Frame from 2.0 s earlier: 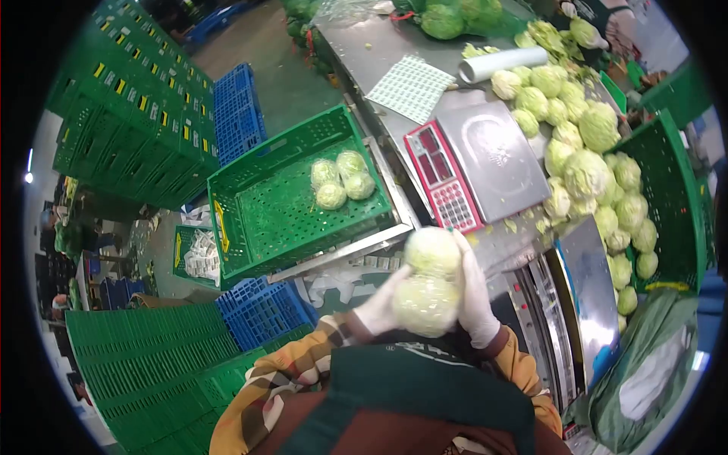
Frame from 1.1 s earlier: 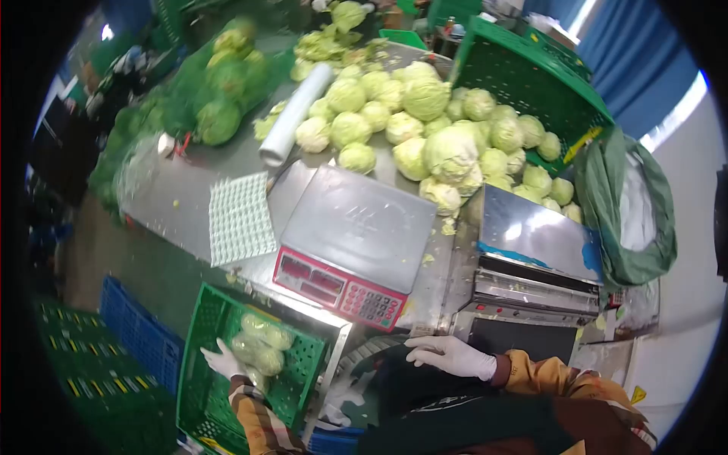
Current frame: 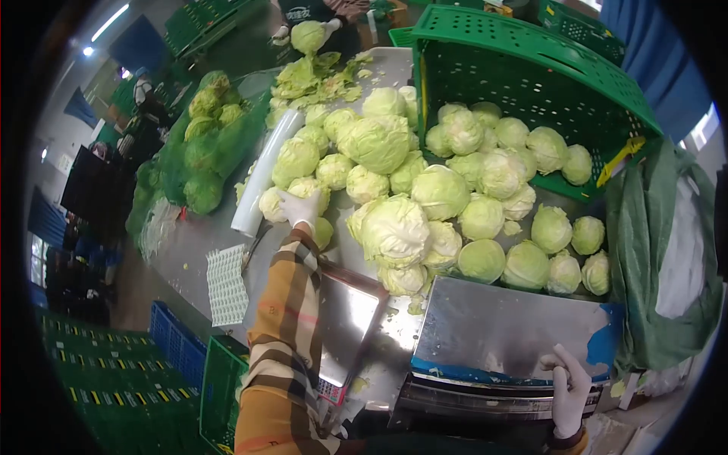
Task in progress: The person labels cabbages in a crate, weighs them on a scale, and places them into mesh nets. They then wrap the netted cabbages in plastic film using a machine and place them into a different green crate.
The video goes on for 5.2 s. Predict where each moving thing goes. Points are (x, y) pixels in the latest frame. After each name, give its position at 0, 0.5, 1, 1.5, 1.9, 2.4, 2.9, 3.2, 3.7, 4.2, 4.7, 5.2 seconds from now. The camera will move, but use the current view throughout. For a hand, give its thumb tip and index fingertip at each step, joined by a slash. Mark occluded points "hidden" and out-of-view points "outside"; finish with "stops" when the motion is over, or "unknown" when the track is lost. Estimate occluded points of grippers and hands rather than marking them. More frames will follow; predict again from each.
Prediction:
small green cabbage: (320, 233) (300, 228) (320, 310) (331, 310) (328, 322) (339, 372) (313, 348) (316, 342) stops
small pale cabbage: (273, 205) (273, 205) (273, 205) (261, 209) (263, 314) (242, 339) (264, 313) (277, 317) (281, 311) stops
left hand: (320, 193)/(277, 194) (301, 225)/(300, 215) (279, 249)/(276, 240) (274, 221)/(252, 200) (281, 336)/(245, 296) (189, 346)/(174, 323) (272, 317)/(238, 288) (286, 325)/(260, 298) (239, 366)/(226, 351) (245, 403)/(232, 385) (426, 432)/(440, 410) outside
right hand: (559, 370)/(558, 348) (500, 376)/(499, 350) (318, 337)/(304, 289) (330, 333)/(316, 289) (322, 349)/(313, 299) (333, 397)/(319, 356) (315, 373)/(297, 325) (327, 367)/(299, 317) (651, 289)/(662, 278) (692, 192)/(685, 184) (609, 424)/(608, 424) outside

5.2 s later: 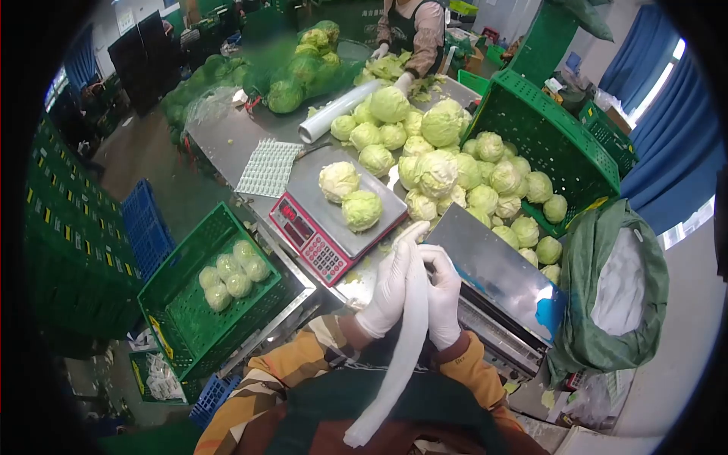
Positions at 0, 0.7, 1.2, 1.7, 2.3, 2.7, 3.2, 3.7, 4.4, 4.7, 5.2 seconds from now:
small green cabbage: (361, 210) (361, 210) (361, 210) (361, 210) (361, 210) (361, 210) (361, 210) (387, 278) (412, 364) (459, 382) (485, 393)
small pale cabbage: (339, 182) (339, 182) (339, 182) (339, 182) (339, 182) (339, 182) (339, 182) (337, 240) (355, 328) (413, 335) (446, 357)
white foam mesh net: (407, 336) (355, 318) (302, 267) (359, 279) (325, 247) (344, 230) (355, 200) (361, 266) (383, 350) (433, 363) (466, 378)
left hand: (402, 242)/(422, 229) (349, 245)/(372, 259) (244, 201)/(270, 198) (333, 282)/(346, 282) (281, 212)/(299, 205) (304, 201)/(306, 210) (336, 159)/(347, 169) (334, 205)/(361, 232) (370, 276)/(383, 307) (442, 270)/(440, 299) (426, 333)/(433, 320)
right hand: (414, 262)/(415, 257) (378, 280)/(369, 279) (352, 313)/(346, 317) (401, 242)/(395, 228) (364, 268)/(359, 274) (402, 224)/(384, 231) (400, 203)/(383, 213) (401, 229)/(382, 237) (414, 303)/(397, 306) (472, 320)/(443, 300) (489, 351)/(466, 331)

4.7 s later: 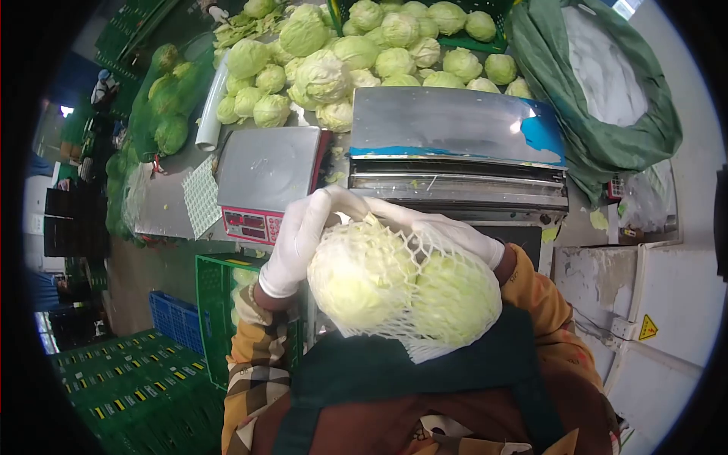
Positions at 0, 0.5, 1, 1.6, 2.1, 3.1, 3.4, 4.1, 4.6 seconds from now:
small green cabbage: (454, 298) (503, 285) (505, 286) (499, 264) (516, 174) (492, 128) (497, 126) stops
small pale cabbage: (359, 276) (425, 271) (425, 274) (424, 277) (440, 168) (441, 130) (444, 126) stops
white foam mesh net: (409, 290) (469, 280) (467, 275) (465, 266) (481, 173) (470, 129) (473, 127) (473, 127) (472, 116)
clear plastic film sheet: hidden hidden hidden hidden hidden (483, 173) (483, 173) (502, 181) (475, 132)
left hand: (327, 190)/(366, 214) (379, 262)/(380, 240) (410, 204)/(411, 207) (421, 241)/(439, 237) (430, 126)/(455, 135) (438, 87)/(442, 95) (378, 157)/(390, 125) (378, 200)/(388, 184) (436, 154)/(431, 80)
right hand: (413, 219)/(371, 213) (467, 242)/(428, 228) (473, 238)/(433, 229) (504, 196)/(486, 201) (551, 162)/(521, 114) (506, 113)/(500, 98) (558, 174)/(551, 142) (602, 207)/(590, 202) (506, 163)/(510, 101)

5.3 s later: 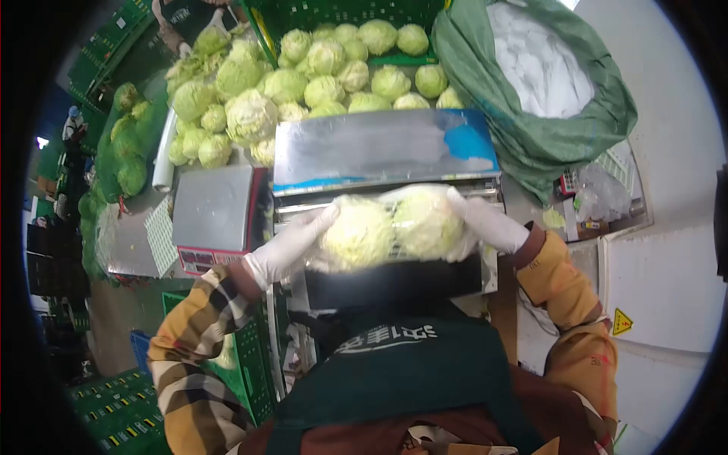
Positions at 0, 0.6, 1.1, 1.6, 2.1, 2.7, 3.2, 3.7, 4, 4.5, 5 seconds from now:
small green cabbage: (427, 224) (415, 280) (391, 288) (362, 304) (346, 360) (205, 359) (213, 369) hidden hidden hidden hidden
small pale cabbage: (356, 232) (363, 289) (337, 299) (316, 317) (294, 371) (234, 375) (234, 377) hidden hidden hidden hidden
white foam mesh net: (392, 229) (390, 285) (365, 295) (337, 312) (314, 371) (217, 367) (222, 373) hidden hidden hidden hidden
clear plastic film sheet: (392, 229) (393, 282) (368, 291) (335, 311) (306, 375) (214, 368) (221, 373) hidden hidden hidden hidden
left hand: (333, 208)/(343, 220) (329, 320)/(329, 318) (255, 288)/(265, 296) (284, 272)/(289, 275) (290, 330)/(316, 330) (204, 376)/(210, 359) (214, 374)/(215, 376) (155, 326)/(147, 331) (181, 167)/(163, 156) (325, 65)/(300, 43) (316, 38)/(319, 41)
right hand: (448, 192)/(439, 230) (465, 296)/(465, 291) (464, 252)/(458, 260) (346, 272)/(348, 273) (301, 391)/(252, 369) (273, 277)/(268, 265) (276, 280)/(273, 270) (262, 279)/(255, 270) (299, 238)/(293, 229) (431, 144)/(426, 133) (437, 85)/(431, 76)

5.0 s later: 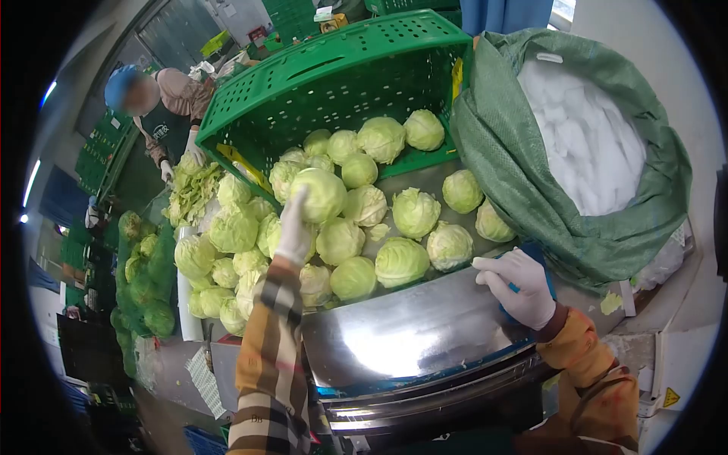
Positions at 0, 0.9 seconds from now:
round light-green cabbage: (318, 195) (284, 349)
left hand: (305, 191)/(311, 184) (242, 379)/(263, 341)
right hand: (490, 275)/(482, 265) (306, 411)/(305, 324)

